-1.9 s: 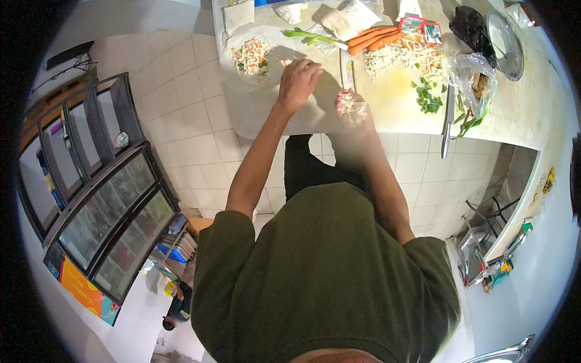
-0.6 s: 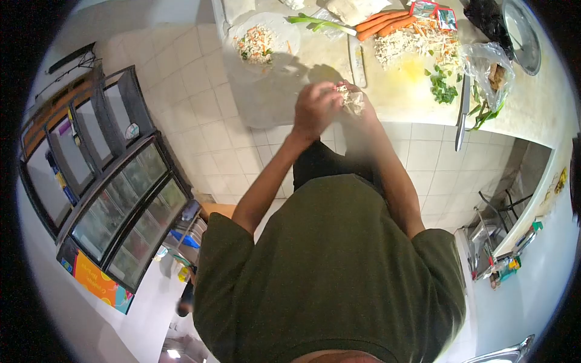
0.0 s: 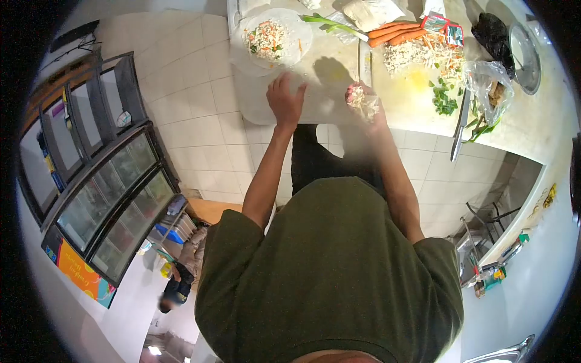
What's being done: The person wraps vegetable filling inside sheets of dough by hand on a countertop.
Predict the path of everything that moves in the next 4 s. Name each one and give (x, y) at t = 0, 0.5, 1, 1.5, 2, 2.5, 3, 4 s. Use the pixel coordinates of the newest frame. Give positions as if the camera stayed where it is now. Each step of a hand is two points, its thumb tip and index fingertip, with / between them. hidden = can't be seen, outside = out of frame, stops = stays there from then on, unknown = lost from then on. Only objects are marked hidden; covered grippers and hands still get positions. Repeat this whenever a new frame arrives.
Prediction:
handful of pale food scraps: (362, 102) (368, 106) (364, 104) (360, 103) (367, 111) (379, 97) (385, 29) outside
left hand: (307, 87)/(296, 76) (305, 74)/(302, 70) (302, 96)/(299, 89) (317, 98)/(311, 91) (360, 122)/(364, 112) (399, 124)/(396, 72) (346, 77)/(326, 57) (302, 106)/(291, 97)
right hand: (364, 84)/(357, 85) (367, 86)/(360, 88) (364, 85)/(356, 86) (360, 89)/(350, 87) (373, 89)/(360, 89) (395, 70)/(382, 65) (400, 7)/(394, 4) outside

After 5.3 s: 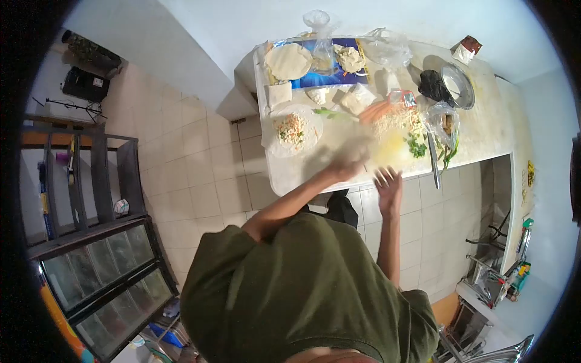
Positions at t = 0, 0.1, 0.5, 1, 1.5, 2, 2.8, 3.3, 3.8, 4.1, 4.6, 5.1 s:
left hand: (367, 156)/(371, 142) (391, 177)/(398, 159) (374, 148)/(377, 132) (380, 125)/(391, 118) (380, 148)/(387, 128) (417, 165)/(418, 153) (285, 182)/(284, 181) (264, 156)/(266, 156) (251, 144)/(253, 145) (249, 150)/(252, 152) (248, 158)/(250, 160) (252, 169)/(254, 171)
right hand: (402, 173)/(388, 167) (401, 160)/(377, 147) (417, 148)/(402, 134) (399, 122)/(395, 108) (411, 138)/(389, 131) (428, 129)/(414, 129) (345, 157)/(338, 157) (308, 149)/(305, 150) (304, 142)/(302, 146) (303, 138)/(303, 142) stops

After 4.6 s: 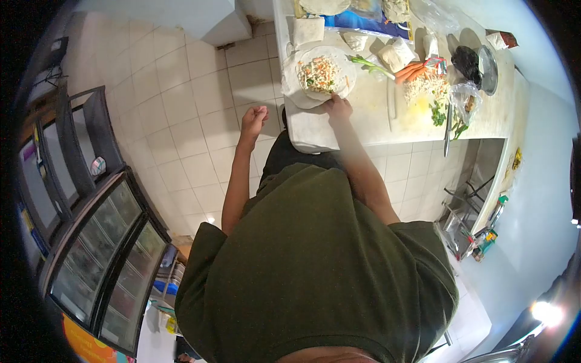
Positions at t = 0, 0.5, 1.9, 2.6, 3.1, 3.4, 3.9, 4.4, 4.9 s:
dough wrapper with vegetable filling: (320, 75) (320, 76) (356, 119) (342, 116) (346, 115) (351, 119) (349, 122) (347, 120) (353, 118)
left hand: (265, 108)/(265, 108) (270, 121)/(270, 122) (328, 144)/(322, 144) (324, 132)/(310, 132) (327, 131)/(322, 132) (330, 128)/(320, 127) (333, 131)/(326, 130) (340, 130)/(335, 125) (349, 120)/(345, 116)
right hand: (333, 92)/(335, 95) (331, 91)/(333, 92) (377, 132)/(370, 133) (370, 100)/(373, 91) (369, 100)/(369, 95) (370, 109)/(370, 105) (363, 117)/(363, 114) (354, 122)/(352, 118) (365, 123)/(364, 117)

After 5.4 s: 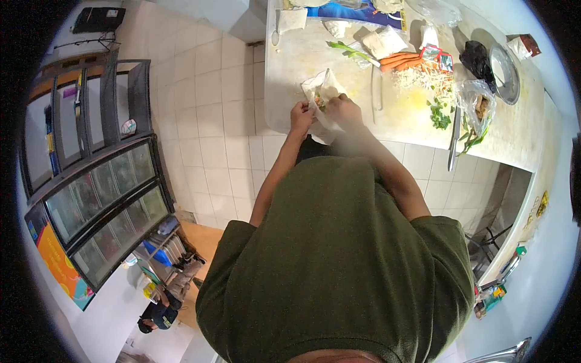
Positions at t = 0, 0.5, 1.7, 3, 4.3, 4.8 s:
left hand: (315, 107)/(312, 103) (308, 112)/(306, 109) (286, 164)/(277, 159) (310, 110)/(306, 104) (298, 118)/(294, 112) (352, 80)/(356, 70)
right hand: (329, 108)/(331, 104) (327, 103)/(333, 102) (502, 69)/(502, 73) (357, 115)/(360, 93) (359, 108)/(362, 89) (359, 97)/(370, 85)

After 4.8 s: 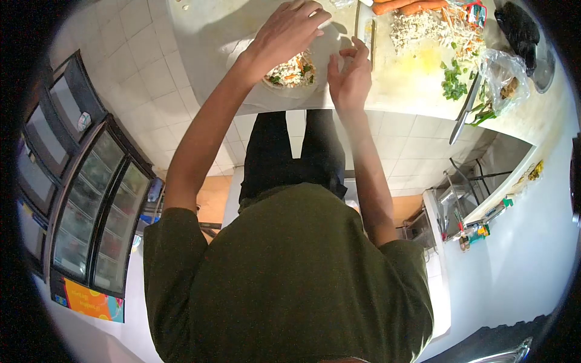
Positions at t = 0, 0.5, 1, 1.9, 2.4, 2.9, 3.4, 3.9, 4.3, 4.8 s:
dough wrapper with vegetable filling: (290, 69) (288, 69) (278, 64) (272, 65) (272, 67) (272, 66) (280, 60) (279, 62) (286, 61) (286, 62)
left hand: (321, 33)/(329, 16) (318, 35)/(317, 31) (262, 63)/(269, 56) (229, 102)/(222, 81) (239, 98)/(223, 89) (246, 91)/(239, 90) (269, 72)/(260, 63) (270, 89)/(267, 72) (282, 93)/(282, 71) (281, 91)/(272, 64)
right hand: (334, 58)/(354, 39) (330, 57)/(357, 41) (283, 81)/(285, 60) (282, 94)/(276, 69) (280, 100)/(279, 70) (277, 106)/(286, 75) (279, 89)/(288, 75) (287, 76)/(294, 67) (291, 89)/(286, 73) (287, 95)/(282, 68)

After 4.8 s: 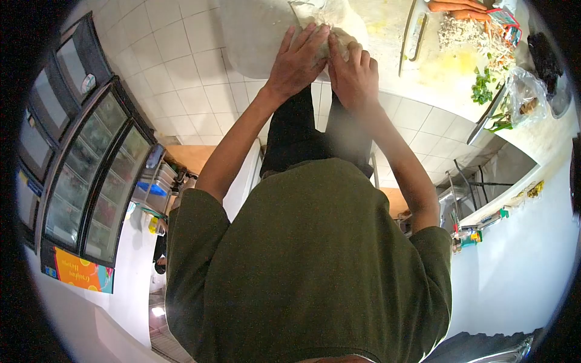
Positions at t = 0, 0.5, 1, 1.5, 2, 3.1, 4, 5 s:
dough wrapper with vegetable filling: (334, 33) (335, 31) (332, 26) (339, 30) (338, 42) (348, 45) (338, 39) (343, 50)
left hand: (326, 60)/(326, 31) (325, 59)/(329, 35) (316, 14)/outside (329, 17)/(323, 4) (332, 36)/(348, 24) (333, 71)/(346, 43) (330, 32)/(331, 14) (340, 52)/(345, 40)
right hand: (332, 65)/(334, 37) (327, 68)/(334, 38) (326, 67)/(337, 42) (329, 64)/(336, 42) (341, 57)/(340, 40) (360, 31)/(367, 19) (345, 26)/(347, 16) (405, 33)/(398, 29)

